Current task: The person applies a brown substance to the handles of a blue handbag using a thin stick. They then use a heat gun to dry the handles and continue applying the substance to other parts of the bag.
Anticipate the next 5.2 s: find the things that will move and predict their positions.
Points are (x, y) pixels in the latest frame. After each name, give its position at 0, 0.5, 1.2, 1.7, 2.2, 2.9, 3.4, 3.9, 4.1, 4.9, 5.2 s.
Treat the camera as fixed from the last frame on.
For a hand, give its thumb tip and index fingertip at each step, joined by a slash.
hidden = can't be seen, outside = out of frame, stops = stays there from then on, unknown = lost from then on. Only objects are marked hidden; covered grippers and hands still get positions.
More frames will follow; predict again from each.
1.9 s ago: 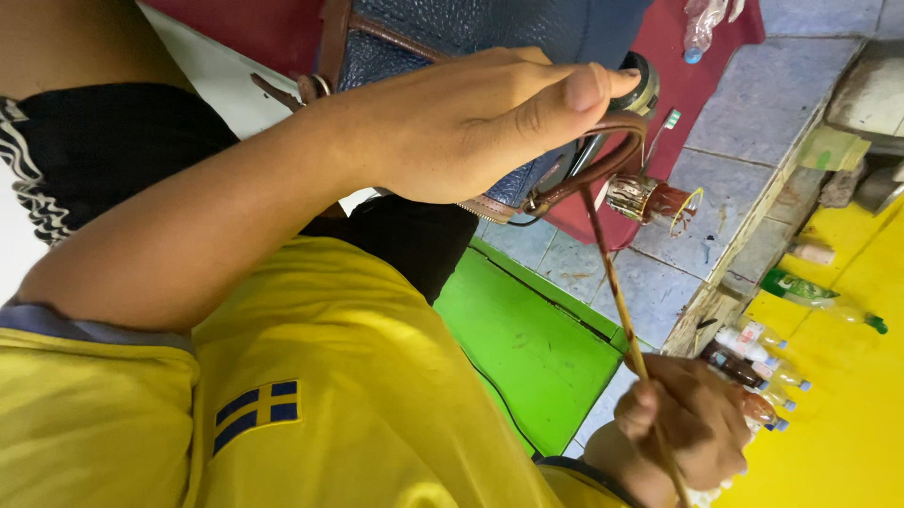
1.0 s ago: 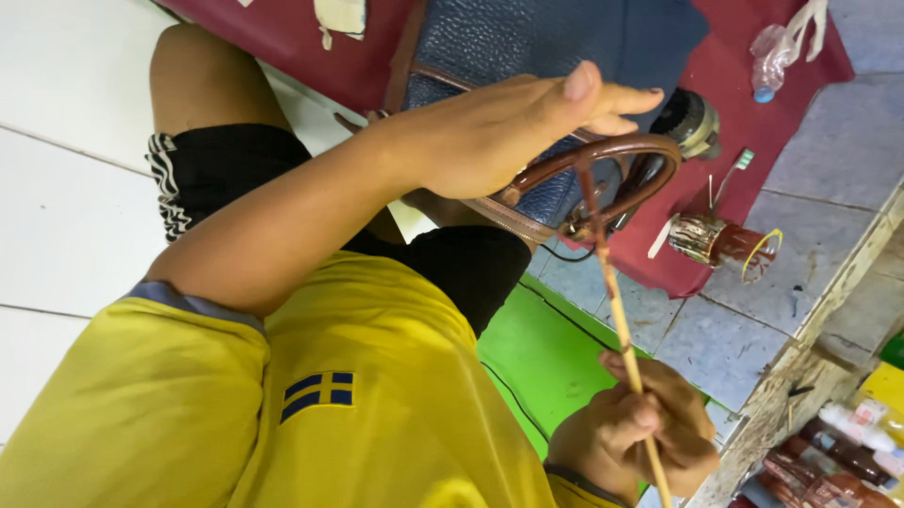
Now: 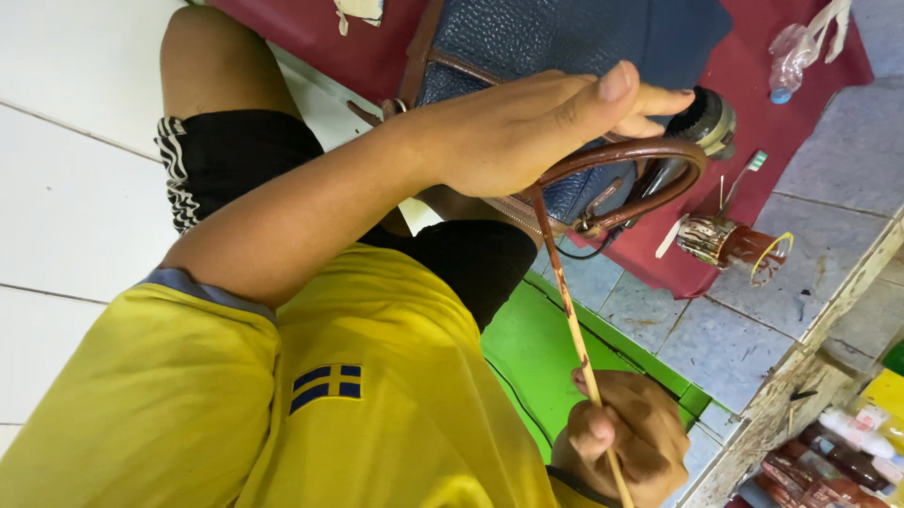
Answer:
thin wooden stick with brown-stained tip: (582, 350) (579, 353) (575, 348) (572, 352) (565, 354) (556, 368) (569, 373) (548, 365) (508, 341) (548, 336) (549, 341)
left hand: (627, 85)/(690, 110) (618, 95)/(680, 107) (634, 108)/(686, 118) (655, 118)/(691, 122) (677, 139)/(696, 121) (647, 138)/(686, 124) (654, 137)/(674, 117) (628, 129)/(675, 119) (611, 124)/(674, 116) stops
right hand: (598, 427)/(614, 436) (596, 415)/(594, 412) (582, 392)/(587, 391) (579, 390)/(585, 385) (582, 397)/(567, 385) (562, 396)/(571, 400) (579, 399)/(579, 406) (560, 389)/(552, 392) (517, 358)/(504, 356) (558, 367)/(533, 338) (558, 373)/(538, 340)

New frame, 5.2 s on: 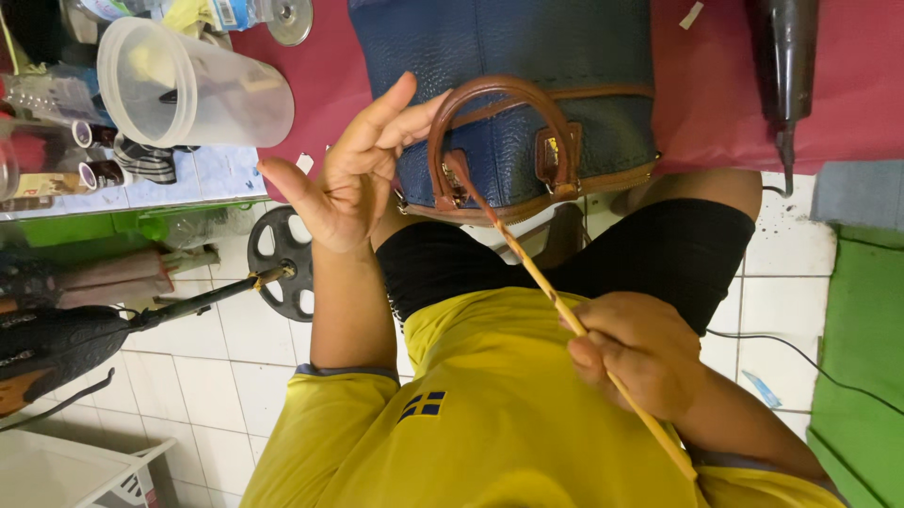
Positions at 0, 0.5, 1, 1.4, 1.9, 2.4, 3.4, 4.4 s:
thin wooden stick with brown-stained tip: (572, 320) (569, 321) (558, 323) (573, 343) (555, 344) (547, 354) (544, 353) (569, 349)
left hand: (264, 185)/(408, 93) (265, 186)/(419, 186) (265, 182)/(423, 151) (266, 172)/(424, 123) (267, 168)/(413, 81) stops
right hand: (582, 354)/(571, 323) (574, 358)/(600, 351) (562, 351)/(594, 355) (572, 361)/(607, 371) (551, 370)/(589, 376) (542, 382)/(587, 392) (538, 380)/(579, 388) (573, 377)/(604, 379)

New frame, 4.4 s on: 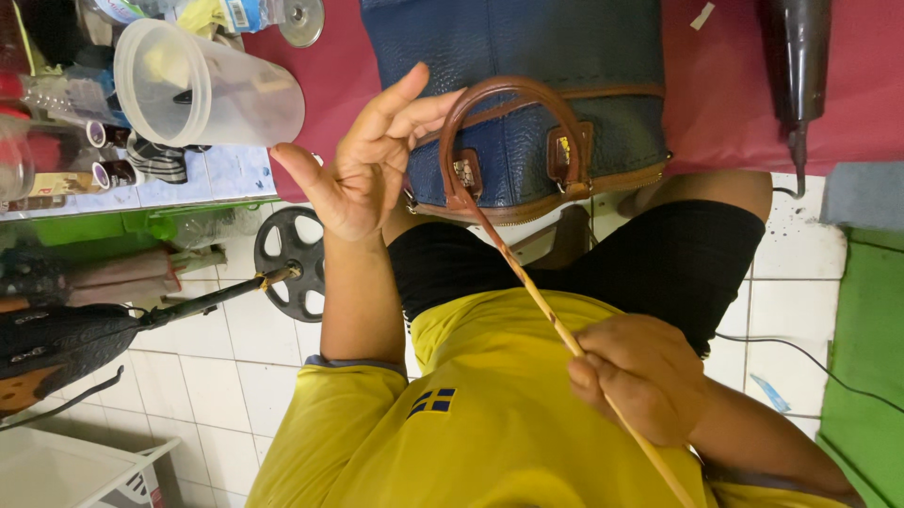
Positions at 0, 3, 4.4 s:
thin wooden stick with brown-stained tip: (576, 349) outside outside
worn gray and black heat gun: (797, 21) (797, 21) (591, 359)
left hand: (275, 168)/(422, 83) (288, 126)/(410, 54) (303, 118)/(424, 46)

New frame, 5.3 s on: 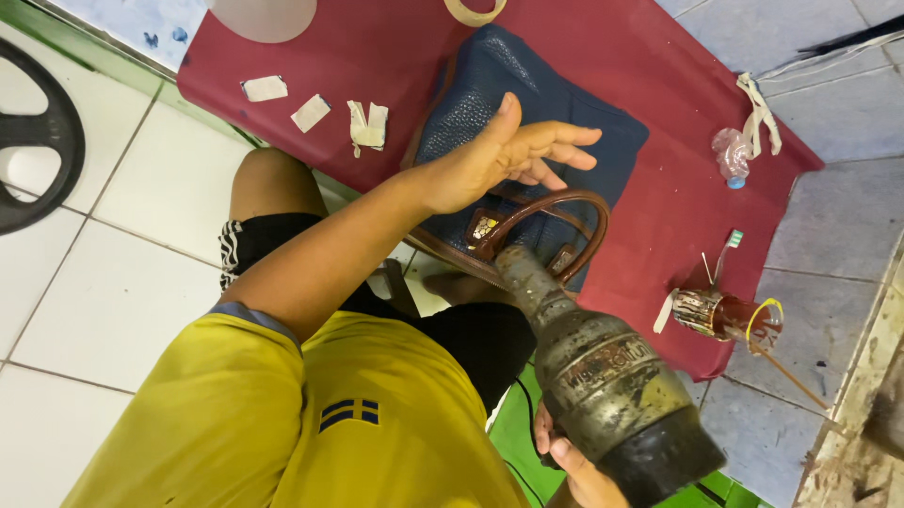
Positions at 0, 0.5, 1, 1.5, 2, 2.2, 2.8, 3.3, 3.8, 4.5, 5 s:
worn gray and black heat gun: hidden hidden (615, 385) (617, 384) (606, 389) (605, 384) (646, 351) (647, 307) (607, 253) (658, 153) (705, 173)
left hand: (510, 110)/(599, 146) (510, 114)/(601, 152) (511, 115)/(601, 153) (506, 115)/(598, 150) (537, 103)/(609, 134) (532, 97)/(600, 131) (525, 102)/(580, 113) (271, 193)/(301, 188) (298, 230)/(302, 213) (279, 215)/(291, 204) (281, 212)/(291, 204)

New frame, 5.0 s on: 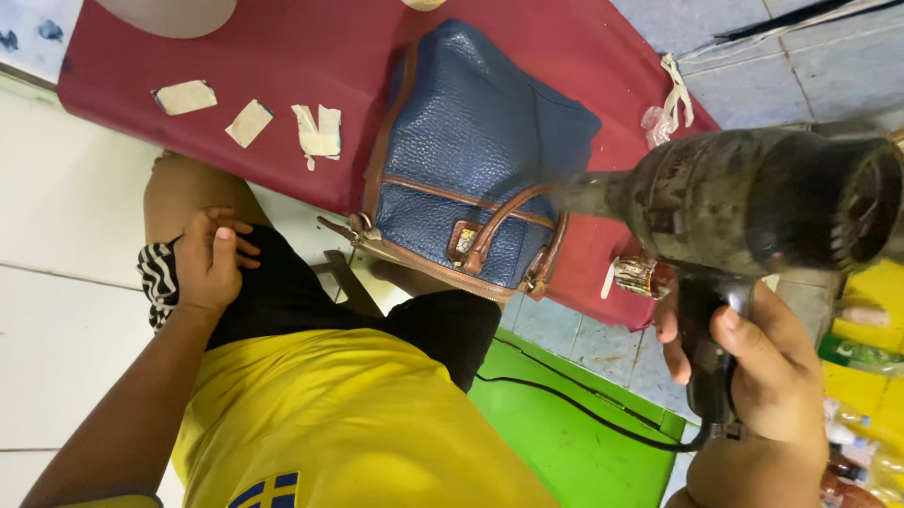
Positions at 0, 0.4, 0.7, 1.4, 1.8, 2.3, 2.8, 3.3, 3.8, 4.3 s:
worn gray and black heat gun: (720, 205) (702, 219) (661, 250) (602, 310) (646, 280) (626, 285) (642, 269) (691, 250) (703, 248) (697, 275)
right hand: (728, 326)/(679, 298) (703, 336)/(661, 333) (673, 360)/(623, 371) (619, 413)/(600, 417) (653, 383)/(610, 383) (657, 394)/(608, 397) (658, 375)/(614, 375) (682, 354)/(633, 343) (684, 345)/(639, 346) (690, 368)/(645, 372)

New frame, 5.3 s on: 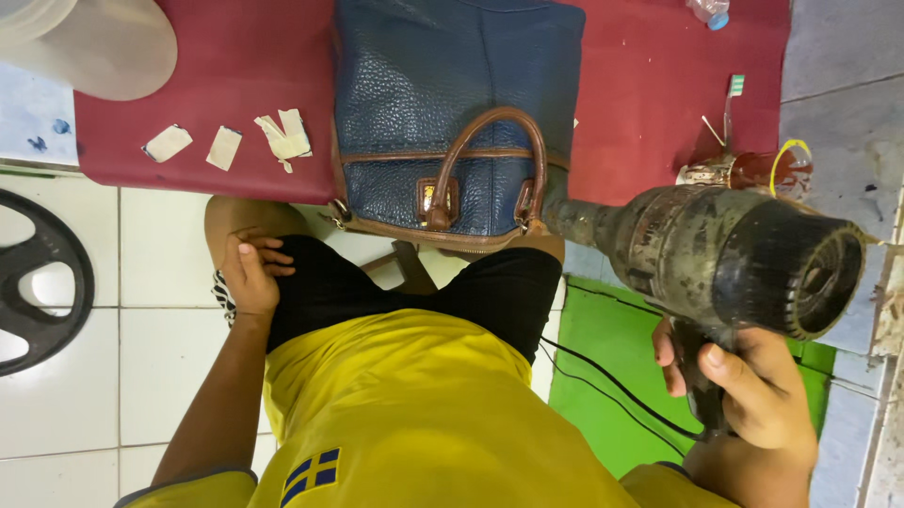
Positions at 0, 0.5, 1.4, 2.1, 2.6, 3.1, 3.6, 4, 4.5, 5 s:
worn gray and black heat gun: (699, 257) (692, 217) (620, 224) (590, 257) (636, 240) (632, 207) (606, 230) (592, 242) (576, 273) (737, 116)
right hand: (712, 360)/(666, 365) (690, 331)/(659, 331) (625, 332)/(600, 271) (602, 356)/(582, 361) (647, 355)/(610, 274) (634, 311)/(594, 262) (612, 321)/(580, 282) (611, 336)/(591, 327) (615, 365)/(612, 380) (690, 168)/(700, 173)

